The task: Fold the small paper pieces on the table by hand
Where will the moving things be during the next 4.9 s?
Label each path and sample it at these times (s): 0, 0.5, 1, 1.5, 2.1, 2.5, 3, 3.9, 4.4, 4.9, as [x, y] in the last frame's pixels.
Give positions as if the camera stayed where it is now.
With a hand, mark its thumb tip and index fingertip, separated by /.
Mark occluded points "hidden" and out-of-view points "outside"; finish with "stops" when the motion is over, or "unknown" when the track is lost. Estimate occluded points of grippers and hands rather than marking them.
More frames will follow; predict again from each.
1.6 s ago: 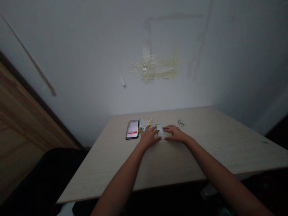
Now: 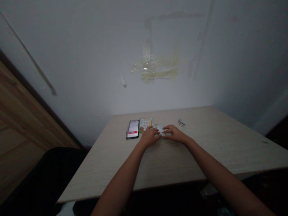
left hand: [161, 136]/[161, 135] [161, 136]/[160, 134] [161, 137]/[157, 131] [161, 137]/[159, 133] [159, 136]/[159, 133] [157, 135]/[159, 131] [156, 135]/[158, 132] [157, 132]/[156, 132] [157, 132]/[156, 132] [158, 132]/[160, 130]
right hand: [164, 138]/[162, 134] [164, 136]/[162, 133] [169, 134]/[163, 126] [169, 133]/[166, 131] [170, 132]/[166, 130] [175, 133]/[167, 129] [174, 131]/[167, 130] [169, 129]/[169, 131] [168, 131]/[170, 131] [169, 131]/[165, 129]

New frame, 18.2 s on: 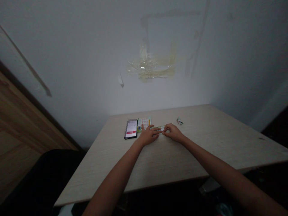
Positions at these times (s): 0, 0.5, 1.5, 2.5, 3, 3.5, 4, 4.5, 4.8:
right hand: [163, 133]/[164, 132] [164, 131]/[166, 130] [165, 131]/[166, 130] [169, 126]/[170, 126] [168, 127]/[168, 127] [167, 129]/[166, 128] [166, 130]/[166, 129] stops

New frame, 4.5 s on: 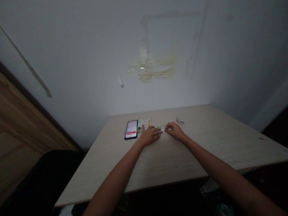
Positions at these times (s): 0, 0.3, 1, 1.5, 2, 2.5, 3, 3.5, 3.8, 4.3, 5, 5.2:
right hand: [166, 130]/[166, 130] [165, 131]/[165, 130] [164, 134]/[165, 133] [164, 132]/[165, 132] [167, 130]/[166, 129] [168, 127]/[168, 127] [170, 126]/[168, 126] [167, 131]/[162, 131] [167, 132]/[162, 131] [163, 134]/[162, 133] stops

